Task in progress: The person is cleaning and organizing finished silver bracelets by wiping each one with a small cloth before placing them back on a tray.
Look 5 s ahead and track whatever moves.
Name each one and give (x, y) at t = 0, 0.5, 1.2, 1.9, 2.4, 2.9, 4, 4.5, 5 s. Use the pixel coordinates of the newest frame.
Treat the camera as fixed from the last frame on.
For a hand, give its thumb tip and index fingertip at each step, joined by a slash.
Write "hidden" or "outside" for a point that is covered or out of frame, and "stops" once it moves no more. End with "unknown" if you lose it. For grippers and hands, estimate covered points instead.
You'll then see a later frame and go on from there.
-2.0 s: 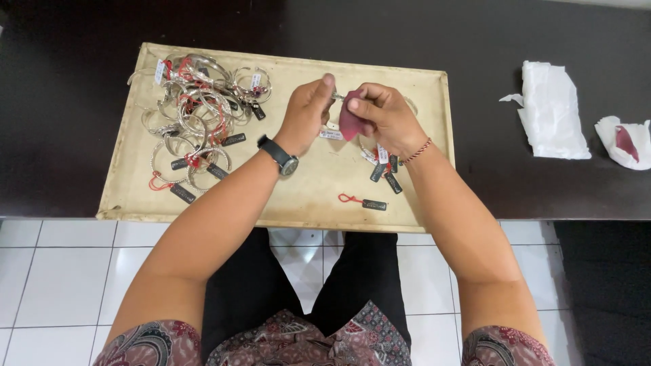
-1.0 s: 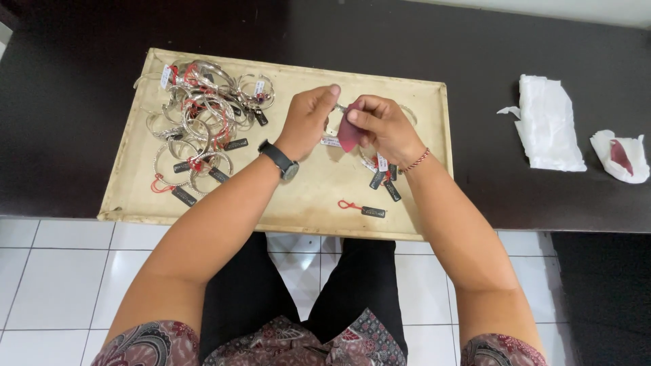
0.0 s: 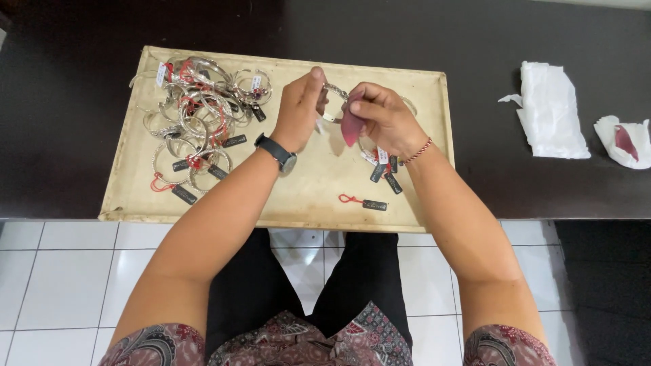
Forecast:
silver bracelet with tags: (335, 104) (335, 109) (332, 110) (328, 117) (333, 105) (330, 106) hidden (332, 108) (333, 98)
small maroon polishing cloth: (352, 121) (351, 118) (343, 111) (341, 119) (349, 116) (342, 115) (342, 126) (343, 123) (350, 121)
left hand: (313, 68)/(320, 101) (324, 74)/(324, 104) (326, 77)/(323, 107) (329, 82)/(323, 119) (319, 75)/(327, 97) (327, 81)/(325, 105) (343, 88)/(341, 117) (324, 75)/(327, 104) (311, 64)/(319, 97)

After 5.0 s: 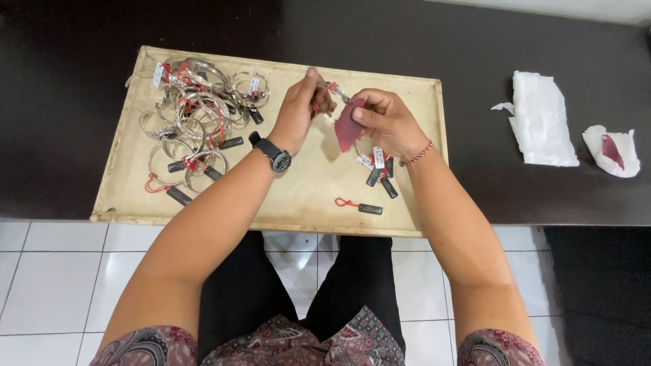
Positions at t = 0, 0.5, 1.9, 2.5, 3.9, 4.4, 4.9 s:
silver bracelet with tags: (333, 102) (333, 109) (331, 108) (325, 111) (334, 112) (336, 118) (336, 113)
small maroon polishing cloth: (349, 125) (349, 109) (346, 113) (340, 108) (348, 103) (347, 110) (349, 110)
left hand: (312, 68)/(318, 100) (326, 78)/(324, 104) (325, 81)/(324, 103) (328, 79)/(322, 105) (327, 84)/(328, 103) (336, 91)/(325, 120) (321, 82)/(321, 106)
right hand: (353, 112)/(353, 115) (347, 103)/(351, 94) (344, 107)/(345, 107) (344, 104)/(346, 103) (348, 102)/(353, 97) (343, 103)/(342, 99) (344, 106)/(339, 116)

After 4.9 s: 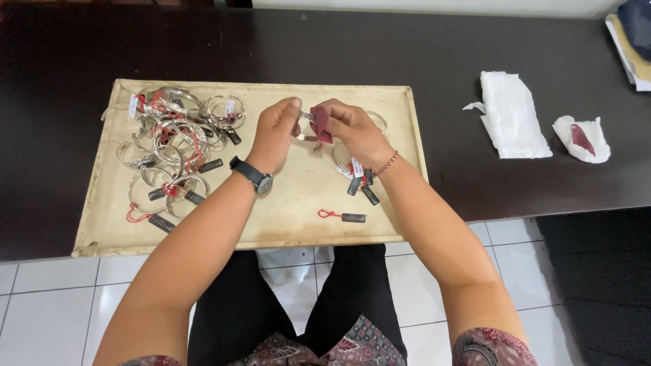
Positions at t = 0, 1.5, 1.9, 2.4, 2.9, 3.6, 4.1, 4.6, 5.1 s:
left hand: (293, 99)/(296, 122) (290, 93)/(296, 129) (302, 102)/(308, 130) (291, 93)/(295, 118) (302, 96)/(299, 123) (291, 94)/(298, 113) (288, 91)/(296, 106) (300, 101)/(308, 112) (301, 101)/(301, 122)

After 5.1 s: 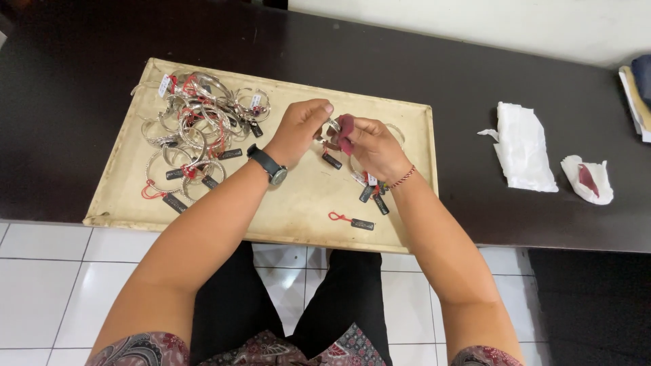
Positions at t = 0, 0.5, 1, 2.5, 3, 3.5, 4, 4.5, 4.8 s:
silver bracelet with tags: (330, 132) (327, 134) (331, 126) (333, 130) (330, 141) (324, 147) (329, 139) (329, 139) (333, 132)
small maroon polishing cloth: (346, 133) (341, 136) (345, 133) (353, 126) (339, 132) (334, 142) (337, 139) (336, 127) (341, 135)
left hand: (329, 106)/(327, 127) (330, 105)/(320, 127) (320, 94)/(328, 115) (333, 101)/(331, 124) (339, 106)/(330, 135) (335, 111)/(326, 140) (333, 106)/(325, 139) (330, 102)/(332, 135) (330, 102)/(328, 133)
right hand: (346, 124)/(335, 133) (340, 128)/(334, 133) (344, 123)/(334, 130) (353, 119)/(353, 122) (334, 127)/(337, 142) (334, 136)/(338, 143) (335, 135)/(342, 145) (336, 127)/(341, 124) (337, 132)/(339, 135)

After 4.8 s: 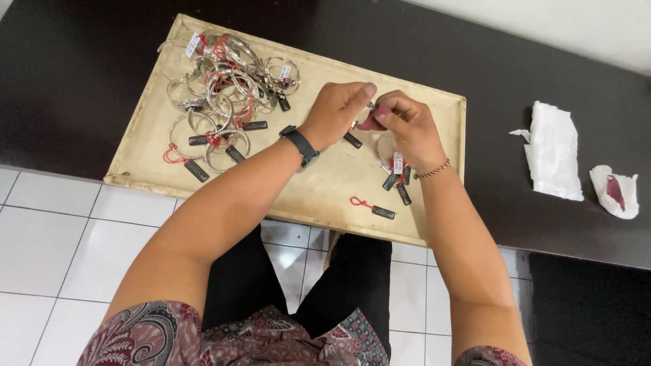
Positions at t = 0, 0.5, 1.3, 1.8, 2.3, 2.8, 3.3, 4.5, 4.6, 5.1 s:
left hand: (368, 81)/(360, 115) (363, 71)/(358, 102) (371, 90)/(359, 122) (363, 84)/(355, 116) (368, 90)/(356, 120) (371, 88)/(355, 122) (369, 80)/(360, 111) (362, 80)/(352, 107) (366, 87)/(355, 112) (367, 88)/(355, 111)
right hand: (371, 114)/(373, 118) (391, 107)/(391, 113) (365, 116)/(367, 127) (369, 103)/(372, 106) (370, 109)/(372, 116) (360, 120)/(365, 126) (368, 115)/(368, 124) (372, 109)/(374, 109) (369, 107)/(373, 114) (370, 110)/(370, 116)

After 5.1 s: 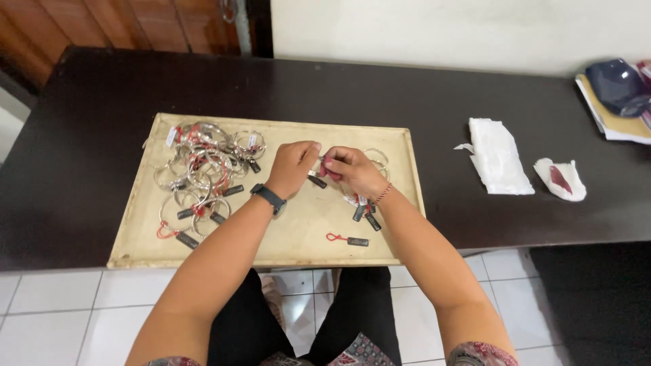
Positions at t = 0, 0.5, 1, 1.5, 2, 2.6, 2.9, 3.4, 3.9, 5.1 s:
silver bracelet with tags: (318, 167) (321, 171) (318, 173) (323, 169) (323, 172) (324, 166) (321, 159) stops
left hand: (317, 144)/(312, 164) (318, 151)/(309, 172) (319, 154)/(317, 169) (320, 150)/(320, 167) (319, 151)/(322, 165) (320, 147)/(327, 150) (322, 148)/(323, 146) (318, 141)/(324, 149) (311, 136)/(320, 146) (319, 142)/(323, 156)

